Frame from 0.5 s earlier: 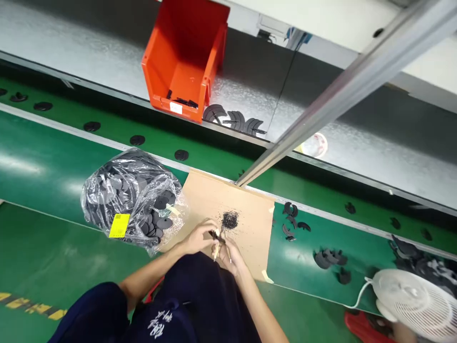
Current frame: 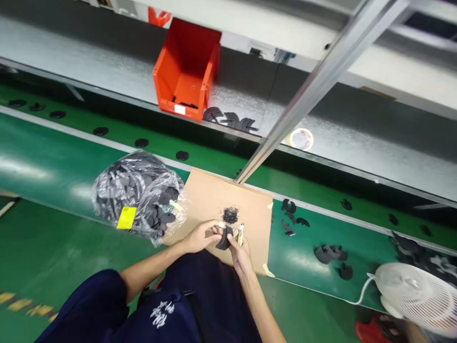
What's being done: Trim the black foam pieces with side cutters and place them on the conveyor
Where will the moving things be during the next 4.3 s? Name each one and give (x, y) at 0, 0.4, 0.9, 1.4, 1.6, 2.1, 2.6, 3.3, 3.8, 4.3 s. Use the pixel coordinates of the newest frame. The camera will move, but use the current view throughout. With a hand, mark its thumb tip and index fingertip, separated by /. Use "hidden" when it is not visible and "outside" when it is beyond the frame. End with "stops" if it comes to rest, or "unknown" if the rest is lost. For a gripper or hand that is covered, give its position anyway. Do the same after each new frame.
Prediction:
side cutters with pale yellow handles: (241, 234) (231, 238) (232, 238) (232, 241) (232, 240) (233, 240) (233, 242) (232, 246) (234, 252) (236, 259)
curved black piece with stem: (225, 237) (216, 244) (216, 242) (219, 255) (217, 252) (219, 250) (218, 250) (217, 246) stops
flat black foam pad: hidden hidden (193, 219) (217, 241) (215, 242) (218, 243) (218, 244) (216, 241) (211, 242) (212, 245)
left hand: (221, 233)/(224, 229) (180, 211)/(182, 210) (187, 219)/(190, 219) (209, 241)/(210, 244) (214, 242)/(213, 240) (214, 243)/(220, 239) (215, 241)/(223, 239) (215, 242)/(219, 237) (220, 246)/(227, 237) (221, 252)/(229, 243)
right hand: (227, 232)/(229, 229) (218, 239)/(220, 238) (219, 238)/(220, 237) (221, 243)/(221, 241) (220, 242)/(220, 240) (221, 240)/(219, 237) (220, 239)/(219, 236) (220, 243)/(221, 239) (228, 247)/(225, 245) (225, 253)/(224, 253)

